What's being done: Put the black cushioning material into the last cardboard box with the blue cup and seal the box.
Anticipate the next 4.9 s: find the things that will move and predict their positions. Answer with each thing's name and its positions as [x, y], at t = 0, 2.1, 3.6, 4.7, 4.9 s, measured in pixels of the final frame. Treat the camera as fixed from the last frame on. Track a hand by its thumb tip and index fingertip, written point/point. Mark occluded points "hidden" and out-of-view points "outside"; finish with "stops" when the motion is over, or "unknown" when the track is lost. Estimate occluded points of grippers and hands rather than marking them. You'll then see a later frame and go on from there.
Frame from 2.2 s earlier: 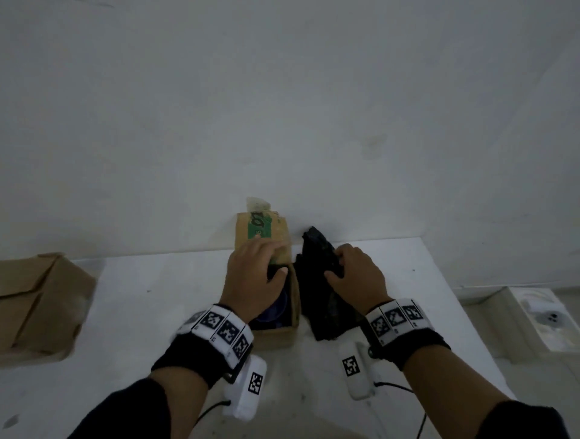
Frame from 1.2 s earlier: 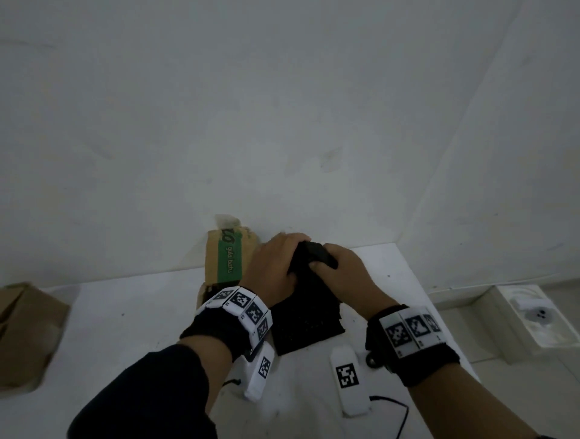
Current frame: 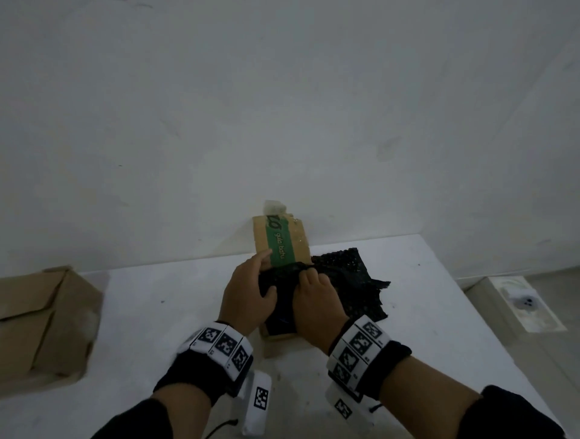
crumpled black bubble wrap piece: [286, 281] [275, 282] [280, 280] hidden hidden
black bubble wrap strip: [364, 288] [364, 288] [364, 288] [381, 252] [401, 230]
left hand: [272, 287]/[271, 250] [250, 276]/[265, 262] [281, 277]/[269, 265] [369, 256]/[371, 243] [362, 233]/[372, 224]
right hand: [293, 300]/[300, 287] [269, 316]/[277, 320] [288, 306]/[276, 288] [384, 254]/[379, 247] [414, 229]/[408, 218]

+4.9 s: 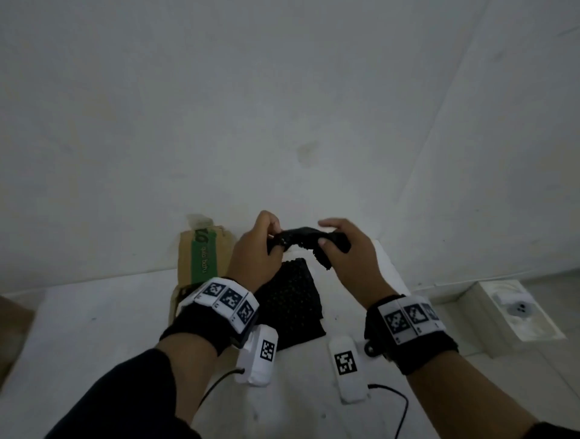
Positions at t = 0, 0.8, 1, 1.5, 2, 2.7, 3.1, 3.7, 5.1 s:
small cardboard box with green tape: [201, 285] [201, 285] [201, 285] [196, 302] [200, 306] stops
black bubble wrap strip: [304, 239] [173, 291] [176, 288] [190, 298] [217, 272] [211, 288] [198, 291] [194, 296] hidden
left hand: [279, 243]/[281, 234] [174, 299]/[177, 275] [160, 296]/[169, 276] [153, 302]/[176, 281] [153, 303]/[175, 286] [162, 304]/[179, 285] [166, 303]/[180, 284] [169, 307]/[178, 288] [162, 305]/[175, 287]
right hand: [324, 238]/[318, 226] [217, 296]/[211, 288] [231, 303]/[228, 298] [199, 334]/[213, 332] [206, 322]/[230, 301] [220, 320]/[232, 305] [204, 308]/[217, 291] [211, 310]/[223, 311] [194, 342]/[214, 297]

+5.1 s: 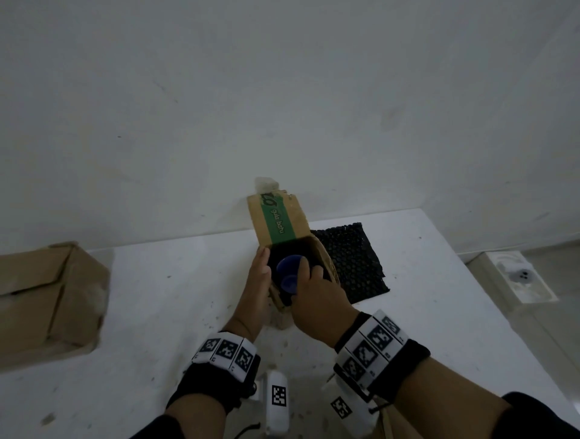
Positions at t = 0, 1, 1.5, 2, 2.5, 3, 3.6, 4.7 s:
small cardboard box with green tape: [292, 262] [300, 278] [295, 273] [295, 273] [295, 273] [295, 273] [295, 273] [291, 266]
square black bubble wrap sheet: [352, 262] [352, 262] [358, 255] [354, 260] [390, 240] [321, 234] [294, 276] [287, 276]
left hand: [274, 258]/[266, 244] [296, 253]/[284, 238] [378, 253]/[362, 236] [348, 256]/[332, 253] [363, 237]/[340, 235] [291, 219]/[288, 226] [274, 257]/[262, 258] [256, 250]/[261, 240]
right hand: [291, 294]/[302, 254] [327, 249]/[330, 243] [384, 265]/[388, 252] [371, 266]/[379, 272] [415, 230]/[404, 228] [349, 221]/[361, 219] [284, 284]/[271, 250] [289, 296]/[274, 265]

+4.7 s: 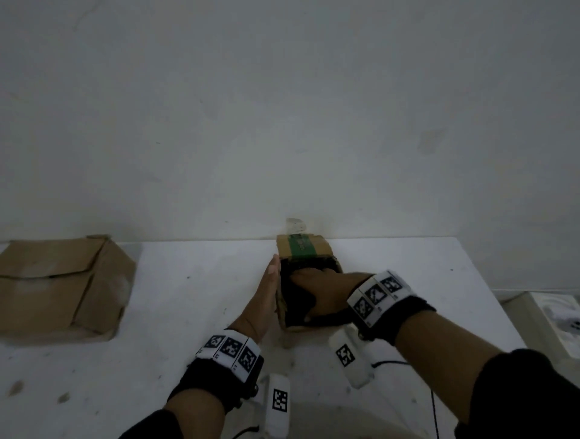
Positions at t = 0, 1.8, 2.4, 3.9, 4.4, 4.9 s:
small cardboard box with green tape: [306, 285] [308, 287] [311, 289] [311, 303] stops
left hand: [272, 265]/[278, 254] [269, 263]/[281, 254] [269, 265]/[278, 256] [305, 322]/[287, 279] stops
right hand: [300, 316]/[289, 280] [290, 297]/[306, 271] [321, 262]/[319, 243] [296, 345]/[309, 271] [315, 342]/[309, 271] [311, 333]/[309, 271]

